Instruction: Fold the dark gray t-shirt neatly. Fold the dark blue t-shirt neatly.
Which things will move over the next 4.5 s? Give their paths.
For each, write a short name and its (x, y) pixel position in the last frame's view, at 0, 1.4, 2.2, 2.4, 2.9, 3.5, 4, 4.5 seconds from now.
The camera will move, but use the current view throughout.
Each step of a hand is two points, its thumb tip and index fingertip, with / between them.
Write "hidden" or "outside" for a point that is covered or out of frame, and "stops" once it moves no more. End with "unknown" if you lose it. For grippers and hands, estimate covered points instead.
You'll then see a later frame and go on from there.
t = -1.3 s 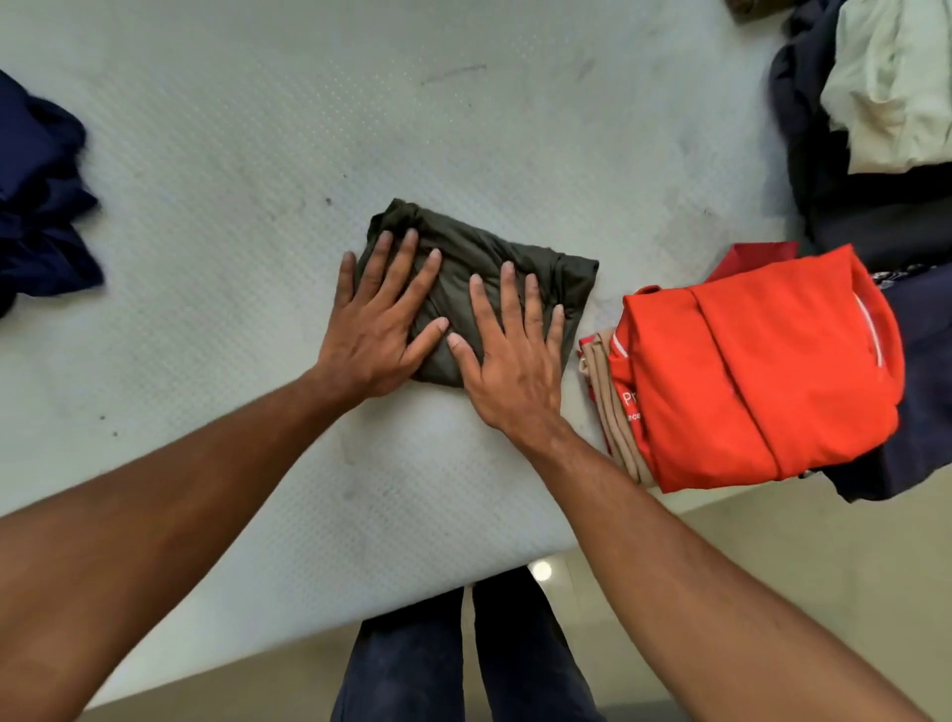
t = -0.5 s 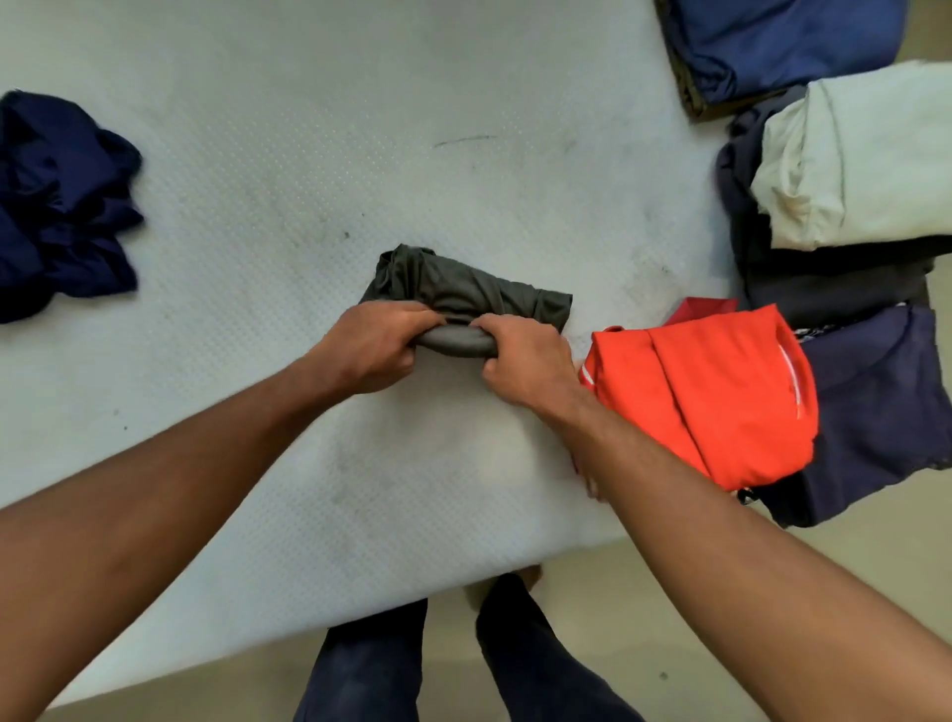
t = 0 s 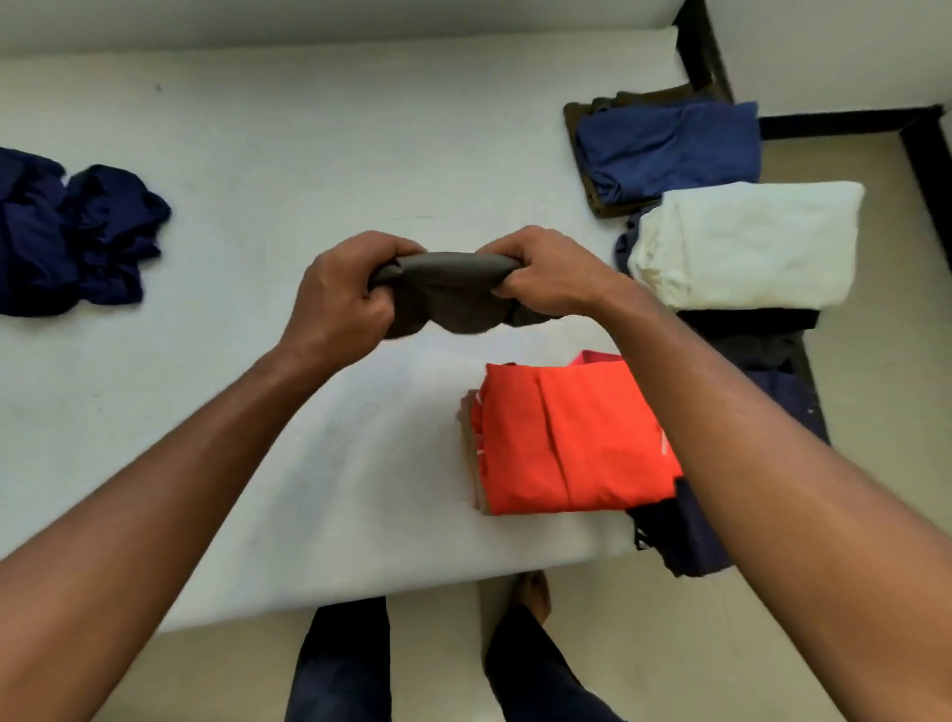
dark gray t-shirt: (454, 289) (574, 432) (584, 422) stops
dark blue t-shirt: (74, 235) (74, 235) (74, 235) (74, 235) (73, 226) (253, 336) (259, 355) (234, 341)
left hand: (374, 287)/(421, 252) (564, 440)/(540, 389) (340, 381)/(312, 353) (165, 377)/(96, 339) (121, 387)/(22, 329) (112, 367)/(63, 339) (173, 325)/(168, 322) (128, 262)/(123, 264)
right hand: (508, 288)/(467, 282) (574, 436)/(578, 398) (472, 374)/(467, 352) (285, 339)/(284, 318) (53, 294)/(32, 232) (214, 398)/(234, 353) (200, 308)/(202, 315) (190, 266)/(195, 279)

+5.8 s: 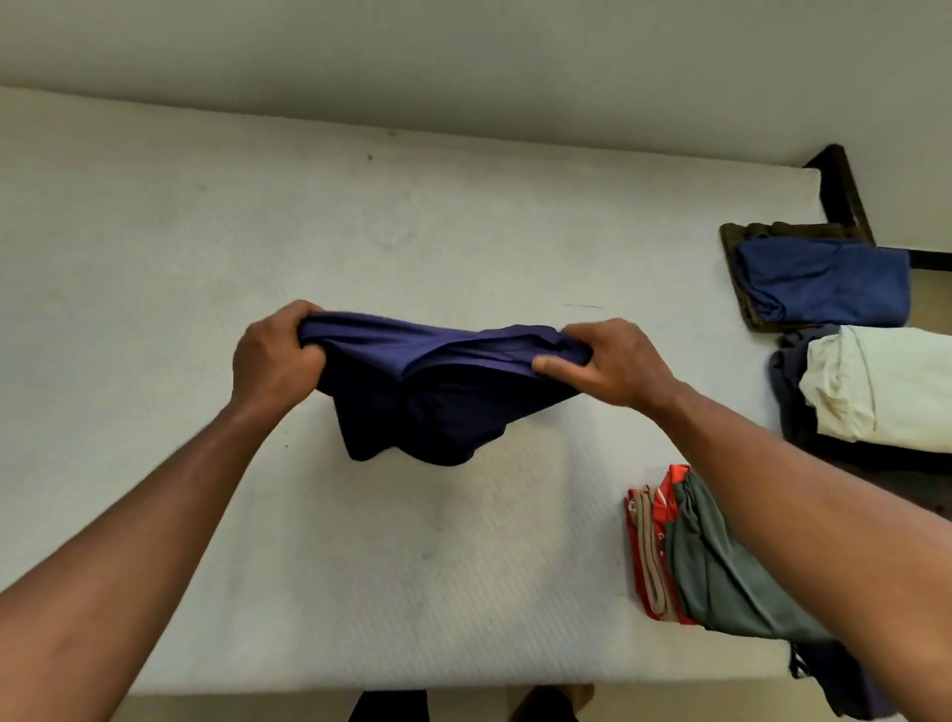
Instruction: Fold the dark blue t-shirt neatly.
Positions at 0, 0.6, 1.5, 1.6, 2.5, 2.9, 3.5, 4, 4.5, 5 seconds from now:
dark blue t-shirt: (443, 380) (421, 378) (426, 373) (430, 376) (458, 387) (413, 305) (414, 307) (422, 325) (432, 355) (434, 396)
left hand: (311, 346)/(329, 322) (266, 337)/(258, 337) (312, 305)/(318, 321) (331, 310)/(333, 330) (292, 318)/(274, 342) (314, 290)/(299, 293) (330, 381)/(340, 372) (337, 443)/(340, 440) (337, 523)/(335, 505) (321, 627)/(311, 639)
right hand: (538, 356)/(573, 364) (506, 334)/(507, 343) (512, 320)/(524, 340) (513, 322)/(520, 341) (633, 253)/(645, 317) (501, 267)/(515, 260) (523, 363)/(520, 375) (517, 408)/(530, 414) (561, 478)/(555, 478) (571, 575)/(582, 581)

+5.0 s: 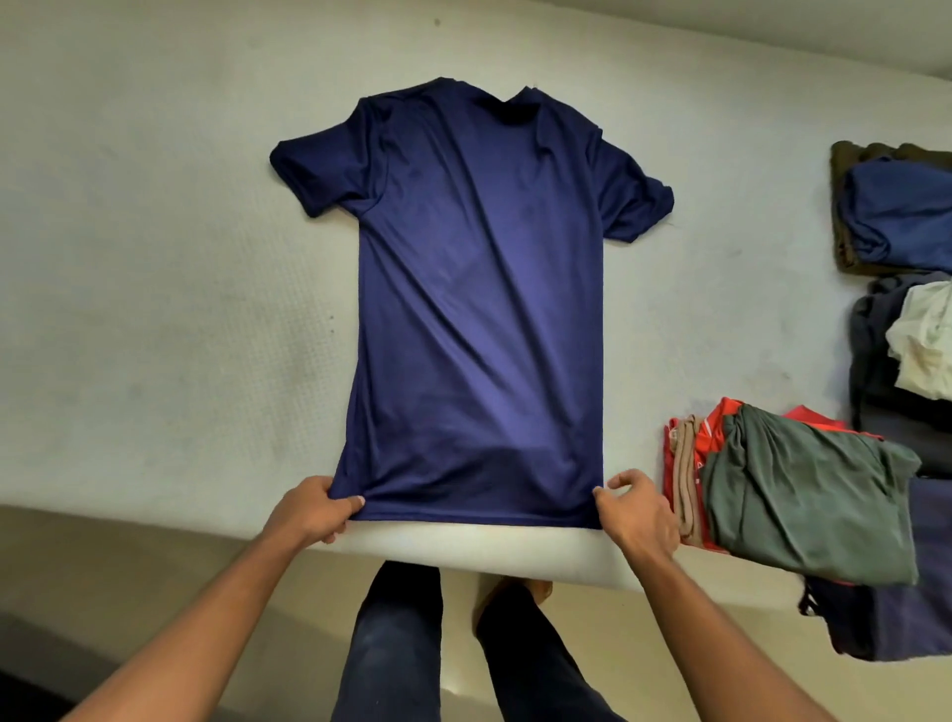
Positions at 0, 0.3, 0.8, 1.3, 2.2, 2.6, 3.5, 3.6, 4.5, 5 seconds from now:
dark blue t-shirt: (479, 305) (483, 311) (483, 311) (483, 311) (609, 302) (643, 309) (517, 342) (480, 411) (390, 423) (452, 278)
left hand: (358, 500)/(349, 509) (349, 346)/(341, 341) (451, 131)/(433, 95) (365, 135)/(334, 117) (525, 146)/(540, 118) (649, 175)/(646, 142) (417, 327)/(400, 331) (381, 405)/(368, 406) (189, 256)/(199, 262) (379, 198)/(347, 143)
right hand: (601, 490)/(611, 496) (550, 359)/(549, 346) (501, 123)/(516, 93) (563, 163)/(583, 136) (826, 188)/(808, 187) (797, 252)/(796, 266) (573, 342)/(577, 345) (534, 398)/(539, 398) (645, 344)/(648, 327) (553, 212)/(577, 194)

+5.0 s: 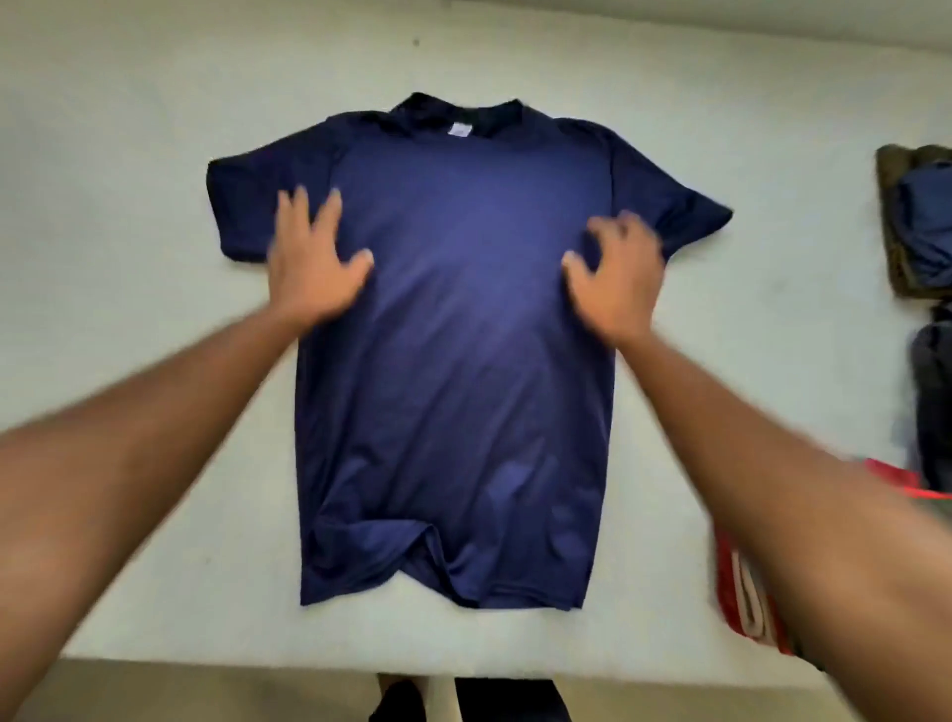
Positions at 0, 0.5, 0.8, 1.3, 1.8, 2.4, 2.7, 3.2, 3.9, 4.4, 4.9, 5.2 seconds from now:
dark blue t-shirt: (458, 342) (457, 335) (456, 342) (454, 363) (453, 367) (453, 367) (448, 360) (486, 354) (499, 339) (506, 316) (491, 333) (502, 325)
left hand: (367, 262)/(324, 200) (344, 521)/(301, 484) (316, 539)/(299, 497) (261, 615)/(255, 559) (373, 615)/(392, 554) (501, 419)/(502, 366) (600, 314)/(603, 217) (603, 317)/(609, 206) (669, 215)/(688, 191) (696, 194)/(699, 202) (653, 201)/(659, 208) (675, 182)/(694, 188)
right hand: (571, 262)/(596, 236) (545, 555)/(593, 532) (590, 565)/(597, 542) (604, 619)/(612, 587) (459, 592)/(471, 537) (616, 409)/(624, 395) (671, 244)/(653, 280) (720, 175)/(739, 200) (724, 260)/(735, 259) (667, 272)/(685, 272) (663, 268)/(669, 269) (699, 269)/(707, 273)

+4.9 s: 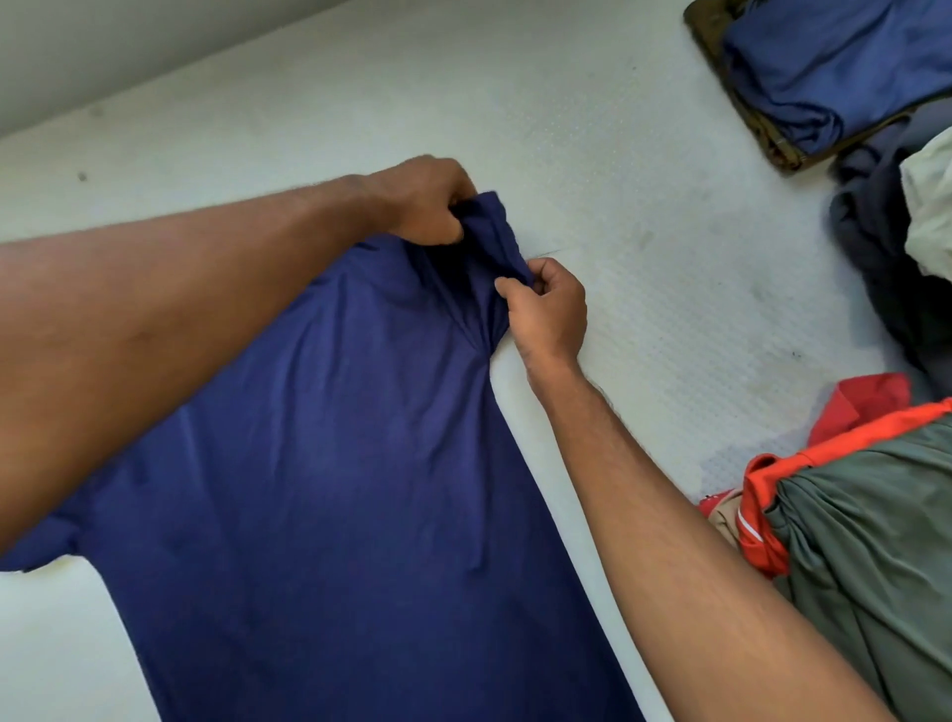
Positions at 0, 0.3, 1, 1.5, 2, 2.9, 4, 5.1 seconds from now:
dark blue t-shirt: (342, 476) (343, 470) (357, 467) (325, 499) (325, 499) (268, 562) (341, 569) (445, 471)
left hand: (446, 224)/(459, 227) (457, 190)/(481, 187) (507, 195)/(539, 174) (290, 283)/(332, 264) (7, 495)/outside outside outside (669, 701)/(640, 675)
right hand: (501, 292)/(505, 295) (538, 279)/(545, 285) (531, 292)/(552, 267) (354, 364)/(371, 344) (144, 418)/(138, 421) outside (136, 409)/(119, 420) (454, 257)/(393, 243)

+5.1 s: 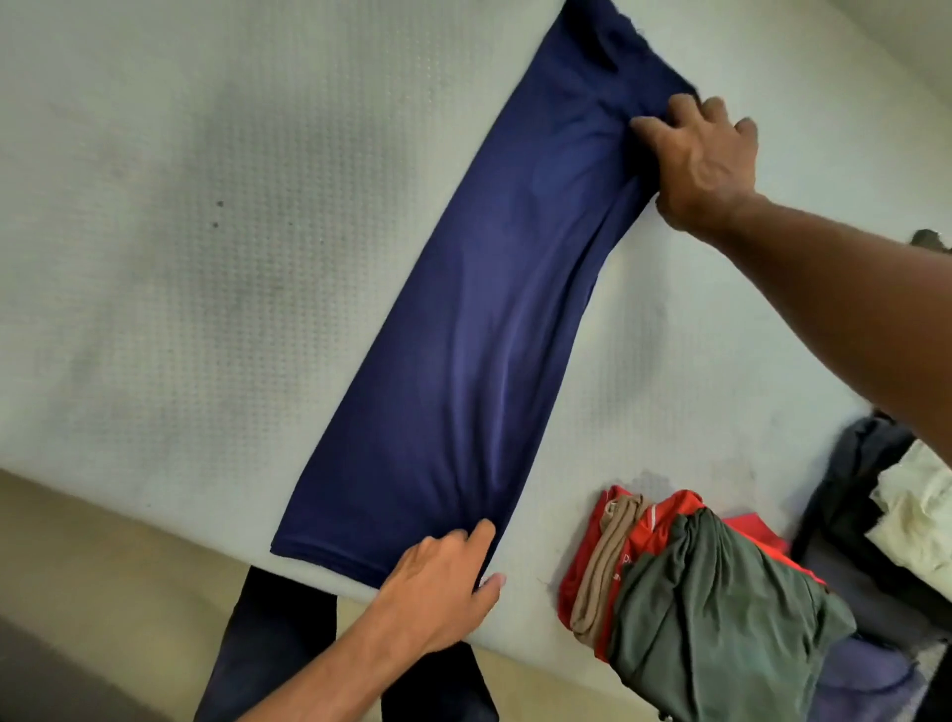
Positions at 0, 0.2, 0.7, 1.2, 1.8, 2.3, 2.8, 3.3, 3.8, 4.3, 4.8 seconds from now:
dark blue t-shirt: (491, 305) (497, 307) (493, 313) (476, 335) (426, 478) (508, 327) (518, 306) (518, 306) (528, 294) (470, 408) (483, 373)
left hand: (497, 564)/(485, 538) (440, 507)/(434, 492) (378, 425)/(358, 412) (348, 472)/(353, 455) (242, 663)/(249, 574) (493, 255)/(486, 252) (475, 293)/(478, 270) (393, 436)/(468, 358) (417, 361)/(438, 358) (422, 356)/(443, 366) (444, 430)/(482, 360)
right hand: (675, 184)/(653, 130) (676, 191)/(667, 157) (464, 483)/(486, 481) (444, 553)/(475, 517) outside/(450, 679) (602, 323)/(593, 312) (565, 357)/(573, 345) (463, 440)/(507, 373) (515, 418)/(502, 397) (526, 439)/(517, 432) (474, 438)/(507, 382)

